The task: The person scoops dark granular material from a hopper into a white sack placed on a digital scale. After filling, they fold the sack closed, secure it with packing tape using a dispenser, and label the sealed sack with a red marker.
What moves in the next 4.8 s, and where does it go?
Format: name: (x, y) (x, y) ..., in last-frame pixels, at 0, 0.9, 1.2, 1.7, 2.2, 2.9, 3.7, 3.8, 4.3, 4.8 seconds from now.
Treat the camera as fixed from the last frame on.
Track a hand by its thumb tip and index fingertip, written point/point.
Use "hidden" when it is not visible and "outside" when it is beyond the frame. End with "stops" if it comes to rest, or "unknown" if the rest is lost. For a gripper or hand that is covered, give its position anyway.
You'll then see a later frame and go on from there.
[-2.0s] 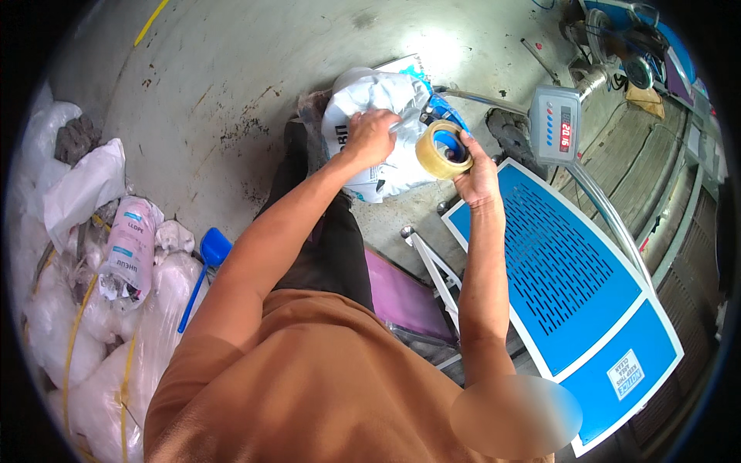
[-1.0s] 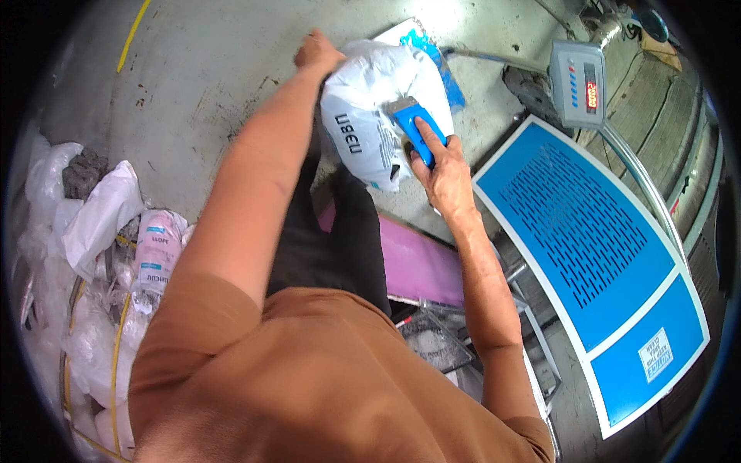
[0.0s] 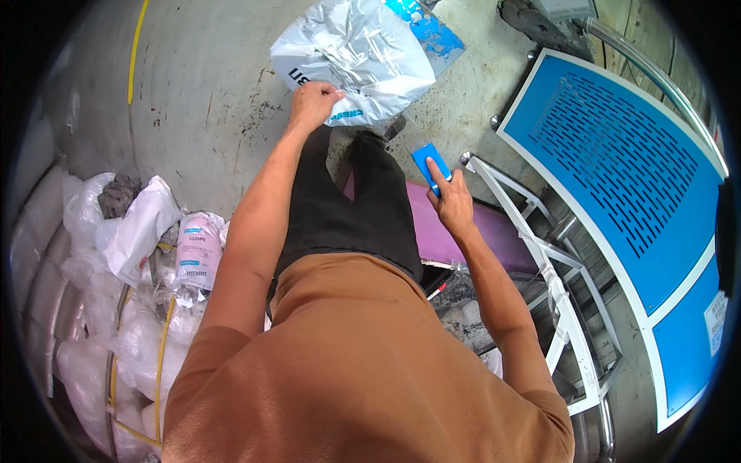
blue tape dispenser with tape roll: (432, 167) (454, 183) (434, 182) (372, 152) (355, 128) (413, 173) (431, 215) (432, 224) (404, 225) (382, 215)
left hand: (342, 94)/(335, 95) (340, 107)/(325, 114) (409, 135)/(405, 168) (298, 53)/(296, 58) (282, 37)/(268, 40) (335, 120)/(345, 105) (293, 91)/(296, 88) (283, 104)/(286, 100) (260, 91)/(263, 85) (399, 165)/(377, 176)
right hand: (431, 192)/(430, 158) (467, 188)/(459, 182) (448, 188)/(447, 169) (382, 191)/(379, 143) (363, 170)/(355, 123) (413, 200)/(410, 166) (436, 218)/(448, 207) (436, 231)/(445, 221) (410, 238)/(411, 226) (385, 230)/(402, 204)

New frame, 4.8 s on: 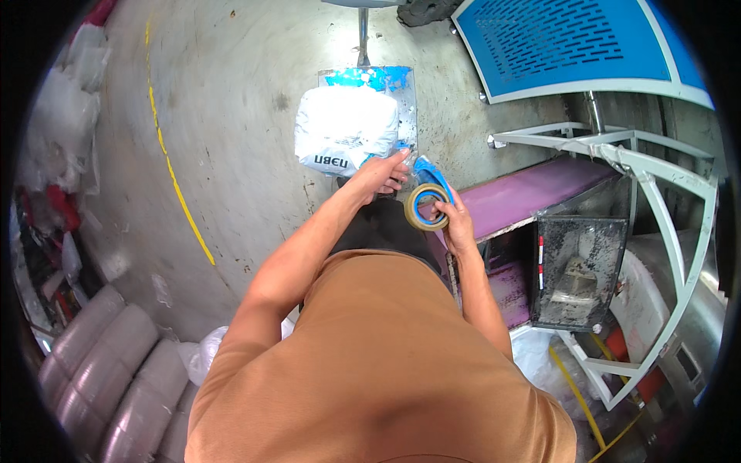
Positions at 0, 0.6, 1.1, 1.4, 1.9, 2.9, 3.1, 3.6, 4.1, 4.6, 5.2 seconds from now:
blue tape dispenser with tape roll: (430, 199) (432, 208) (344, 216) (337, 215) (333, 202) (319, 72) (399, 65) (415, 171) (334, 200) (339, 200) (276, 102)
left hand: (407, 155)/(406, 175) (402, 105)/(391, 101) (382, 89)/(376, 85) (366, 115)/(358, 110) (330, 213)/(324, 208) (351, 185)/(348, 155) (353, 185)/(348, 151) (342, 183)/(343, 151) (324, 203)/(317, 191) (326, 203)/(320, 200) (336, 180)/(333, 152)
right hand: (438, 205)/(438, 183) (435, 215)/(453, 196) (347, 225)/(361, 214) (336, 223)/(350, 218) (336, 201)/(339, 189) (324, 65)/(324, 61) (406, 69)/(408, 61) (413, 181)/(432, 166) (325, 209)/(332, 208) (314, 202)/(310, 191) (281, 87)/(282, 82)

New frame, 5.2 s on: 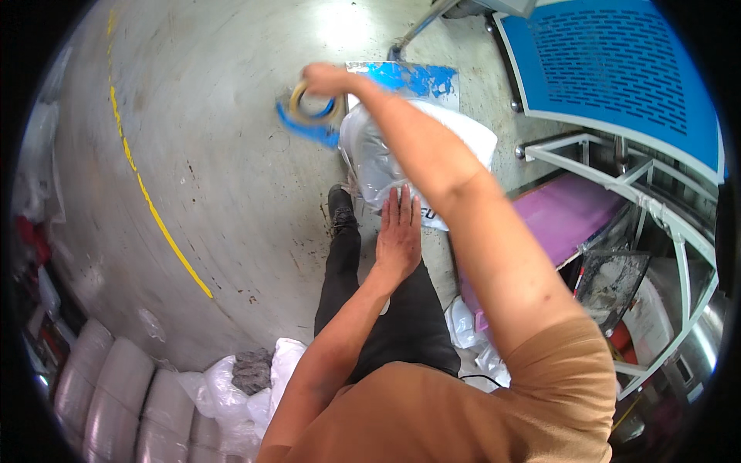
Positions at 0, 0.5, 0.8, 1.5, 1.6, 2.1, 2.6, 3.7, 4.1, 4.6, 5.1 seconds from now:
white plastic sack: (411, 160) (424, 163) (419, 160) (422, 164) (424, 162) (427, 158) (427, 158) (425, 172) (425, 174) (426, 170) (440, 173)
blue tape dispenser with tape roll: (310, 111) (513, 165) (475, 239) (468, 244) (479, 241) (495, 247) (489, 256) (438, 291) (431, 241) (405, 299) (435, 287)
left hand: (420, 236)/(420, 201) (412, 243)/(412, 197) (410, 232)/(406, 194) (467, 195)/(472, 142) (455, 204)/(472, 159) (500, 227)/(485, 227) (478, 200)/(470, 206) (475, 162)/(479, 125) (473, 164)/(477, 127) (476, 158)/(480, 118) (446, 241)/(433, 256)
right hand: (321, 89)/(318, 80) (517, 177)/(535, 153) (478, 247)/(491, 229) (476, 240)/(472, 232) (487, 243)/(479, 237) (512, 250)/(498, 241) (480, 273)/(507, 255) (427, 310)/(442, 286) (429, 252)/(432, 237) (411, 303)/(411, 294) (441, 300)/(446, 282)

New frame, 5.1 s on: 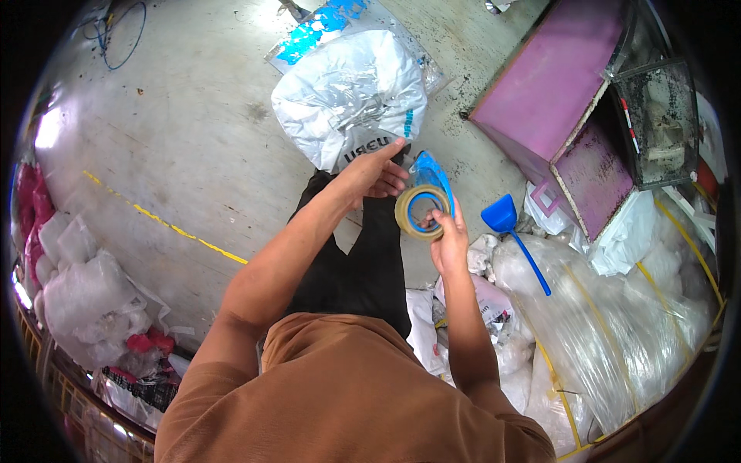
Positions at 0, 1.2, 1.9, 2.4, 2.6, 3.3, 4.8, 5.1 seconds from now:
blue tape dispenser with tape roll: (425, 201) (426, 187) (430, 200) (309, 204) (277, 187) (357, 221) (420, 264) (428, 266)
left hand: (402, 153)/(400, 174) (371, 65)/(339, 37) (366, 76)/(339, 52) (338, 148)/(339, 152) (290, 56)/(287, 57) (323, 75)/(301, 63) (419, 162)/(401, 123) (375, 173)/(370, 141)
right hand: (435, 213)/(440, 189) (421, 219)/(421, 187) (439, 211)/(430, 200) (372, 229)/(382, 193) (355, 222)/(354, 185) (369, 251)/(372, 217) (412, 266)/(422, 256) (420, 267)/(427, 257)

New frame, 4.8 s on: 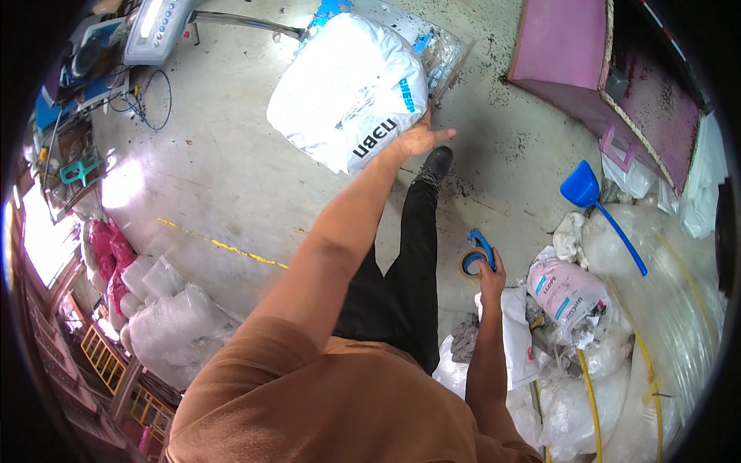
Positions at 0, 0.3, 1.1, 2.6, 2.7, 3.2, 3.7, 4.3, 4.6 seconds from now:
white plastic sack: (347, 93) (346, 92) (355, 89) (359, 75) (353, 79) (353, 96) (364, 115) (378, 109) (357, 66)
blue tape dispenser with tape roll: (477, 257) (486, 258) (474, 217) (614, 159) (613, 153) (618, 149) stops
left hand: (453, 136)/(423, 100) (413, 162)/(401, 130) (308, 85)/(282, 82) (376, 151)/(309, 92) (378, 154)/(308, 97) (340, 165)/(316, 183) (349, 193)/(364, 168) (327, 186)/(341, 172) (274, 70)/(279, 73)
right hand: (481, 261)/(493, 248) (490, 262)/(499, 249) (491, 228)/(493, 219) (613, 161)/(604, 157) (614, 156)/(602, 153) (417, 2)/(415, 6) (396, 56)/(387, 58) (448, 154)/(444, 140) (348, 165)/(359, 145)

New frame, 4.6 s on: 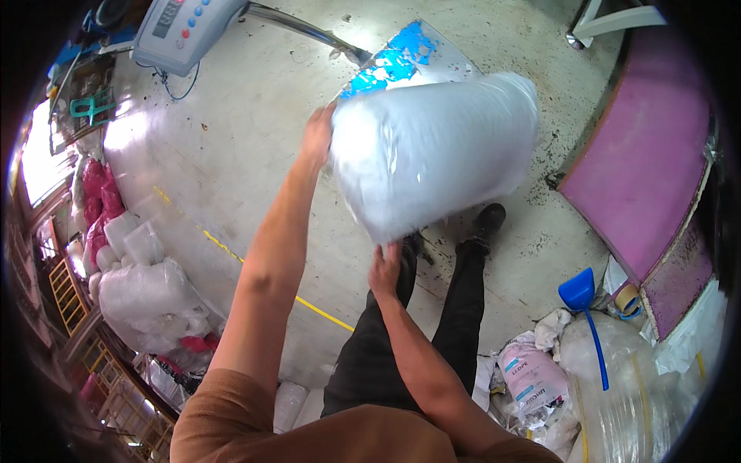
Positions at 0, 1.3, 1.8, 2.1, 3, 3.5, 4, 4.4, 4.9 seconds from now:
white plastic sack: (428, 150) (435, 133) stops
left hand: (331, 110)/(334, 110) (95, 418)/(119, 442) unknown
right hand: (380, 249)/(397, 231) outside unknown

